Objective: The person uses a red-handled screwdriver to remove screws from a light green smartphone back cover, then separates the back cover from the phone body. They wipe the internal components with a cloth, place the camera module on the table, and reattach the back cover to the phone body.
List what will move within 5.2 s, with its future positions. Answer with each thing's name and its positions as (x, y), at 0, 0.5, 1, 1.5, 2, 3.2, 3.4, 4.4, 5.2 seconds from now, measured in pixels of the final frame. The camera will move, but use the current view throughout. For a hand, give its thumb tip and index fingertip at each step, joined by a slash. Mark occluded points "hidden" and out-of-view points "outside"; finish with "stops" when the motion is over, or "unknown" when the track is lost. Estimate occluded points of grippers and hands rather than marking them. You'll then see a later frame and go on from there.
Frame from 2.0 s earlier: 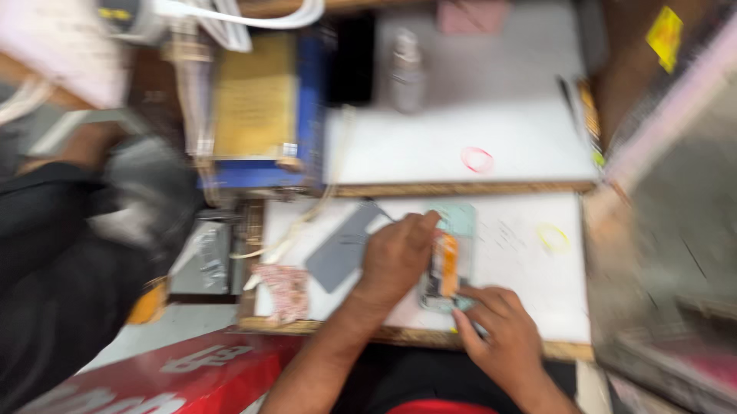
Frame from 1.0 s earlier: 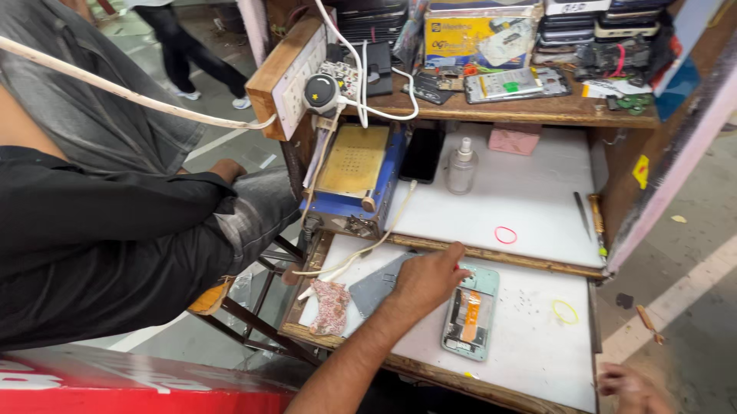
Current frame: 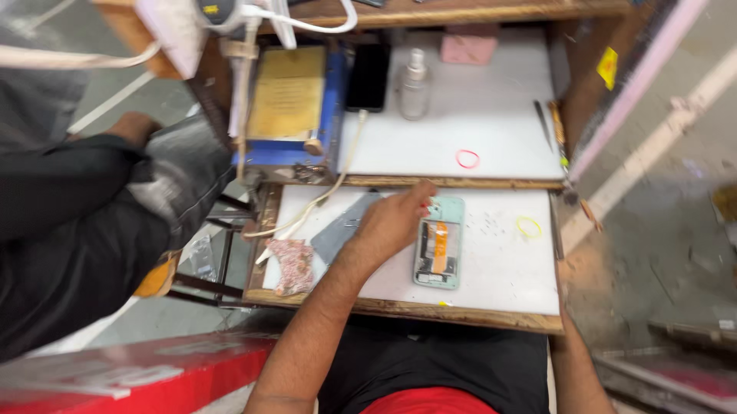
red-handled screwdriver: (426, 206) (430, 210) (430, 205) (432, 207) (422, 210) (446, 227) (442, 225) (351, 226) (440, 214)
left hand: (433, 210)/(431, 191) (436, 214)/(437, 192) (436, 214)/(432, 192) (435, 220)/(430, 198) (432, 220)/(429, 188) (425, 236)/(427, 225) (426, 236)/(425, 224) (353, 233)/(346, 226) (452, 221)/(448, 192)
right hand: (530, 271)/(528, 274) (581, 261)/(583, 260) (451, 272)/(452, 263) (449, 271)/(452, 272) stops

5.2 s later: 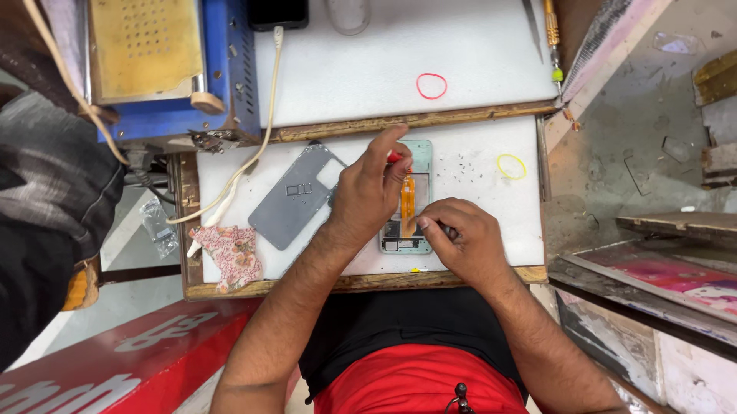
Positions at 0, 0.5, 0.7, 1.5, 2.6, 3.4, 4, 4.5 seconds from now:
red-handled screwdriver: (395, 158) hidden hidden hidden (410, 153) (359, 160) (265, 182) (266, 176)
left hand: (411, 163)/(401, 127) (430, 169)/(428, 140) (430, 166)/(430, 134) (422, 161)/(422, 137) (425, 163)/(419, 129) (373, 157)/(347, 131) (270, 181)/(261, 163) (268, 175)/(268, 165)

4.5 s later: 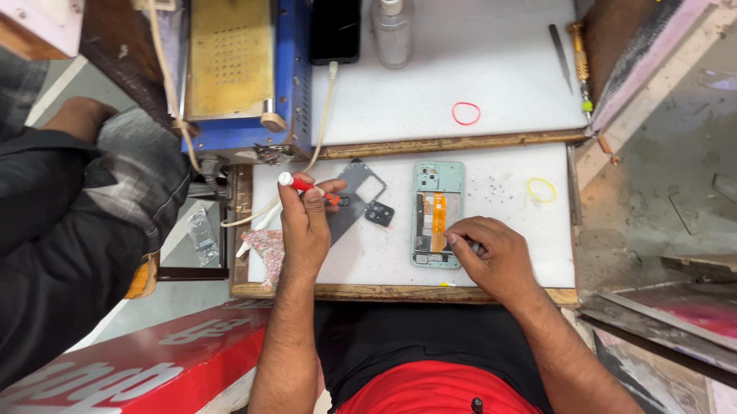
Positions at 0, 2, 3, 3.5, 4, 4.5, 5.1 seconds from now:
red-handled screwdriver: (312, 190) hidden hidden hidden (429, 170) (318, 219) (365, 183)
left hand: (314, 188)/(314, 181) (473, 185)/(470, 162) (464, 183)/(474, 157) (466, 185)/(474, 158) (443, 173)/(428, 146) (329, 213)/(298, 196) (370, 183)/(351, 156)

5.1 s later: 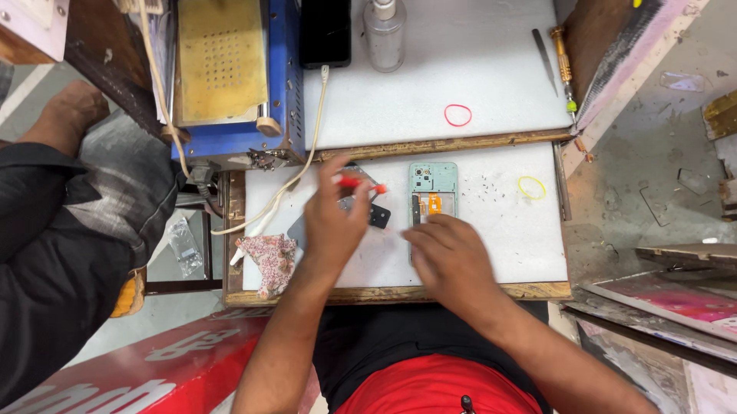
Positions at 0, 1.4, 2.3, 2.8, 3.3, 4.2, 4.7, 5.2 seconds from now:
red-handled screwdriver: (358, 184) hidden hidden hidden (377, 170) (392, 186) (388, 188) (330, 197)
light green opened smartphone: (434, 212) (432, 216) (432, 219) (431, 218) (428, 218) (434, 231) stops
left hand: (364, 185)/(344, 158) (418, 171)/(417, 144) (422, 176)/(421, 151) (419, 175)/(418, 146) (389, 169)/(367, 136) (398, 189)/(387, 155) (394, 191)/(381, 159) (343, 200)/(328, 170)
right hand: (414, 251)/(403, 233) (443, 268)/(438, 251) (475, 261)/(472, 231) (449, 267)/(441, 251) (446, 267)/(437, 253) (450, 271)/(442, 264) (453, 275)/(445, 269) (452, 280)/(443, 275)

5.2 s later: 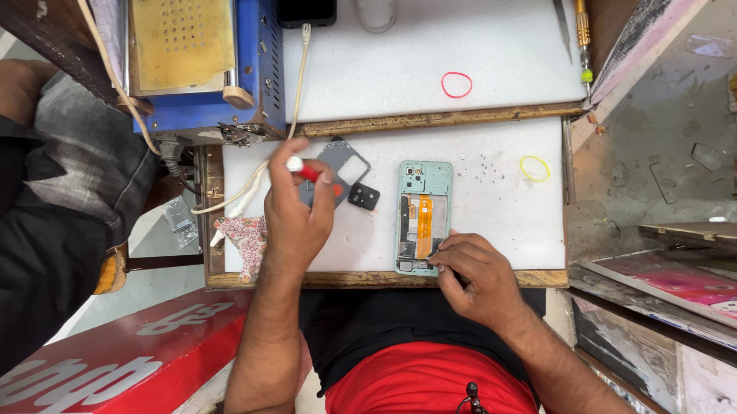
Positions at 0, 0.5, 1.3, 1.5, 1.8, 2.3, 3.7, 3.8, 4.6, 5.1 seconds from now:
red-handled screwdriver: (313, 175) (315, 180) (317, 187) (308, 178) (362, 162) (380, 159) (392, 158) (401, 167) (402, 176) (392, 167)
left hand: (328, 178)/(310, 145) (388, 185)/(389, 176) (315, 194)/(318, 177) (316, 182)/(321, 159) (385, 162)/(366, 129) (399, 159)/(384, 132) (406, 164)/(398, 142) (404, 165)/(402, 140) (406, 166)/(413, 138) (404, 169)/(404, 129)
right hand: (444, 265)/(434, 260) (442, 265)/(433, 260) (442, 268)/(433, 264) (442, 268)/(432, 264) (440, 257)/(429, 249) stops

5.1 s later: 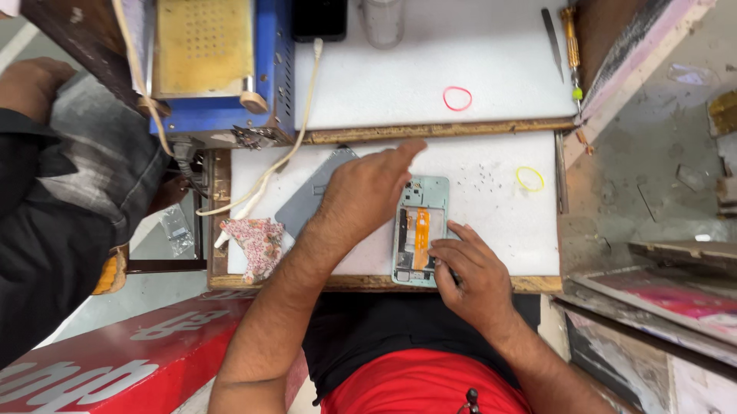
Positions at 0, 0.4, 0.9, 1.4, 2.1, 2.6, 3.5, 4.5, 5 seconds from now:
red-handled screwdriver: (400, 173) (393, 167) (422, 178) (422, 167) (416, 161) (411, 164) hidden (405, 162) (384, 162)
left hand: (410, 176)/(412, 137) (402, 174)/(385, 124) (423, 179)/(428, 144) (433, 173)/(431, 140) (432, 171)/(428, 148) (418, 170)/(415, 140) (434, 177)/(431, 147) (426, 163)/(408, 140) (395, 161)/(376, 136)

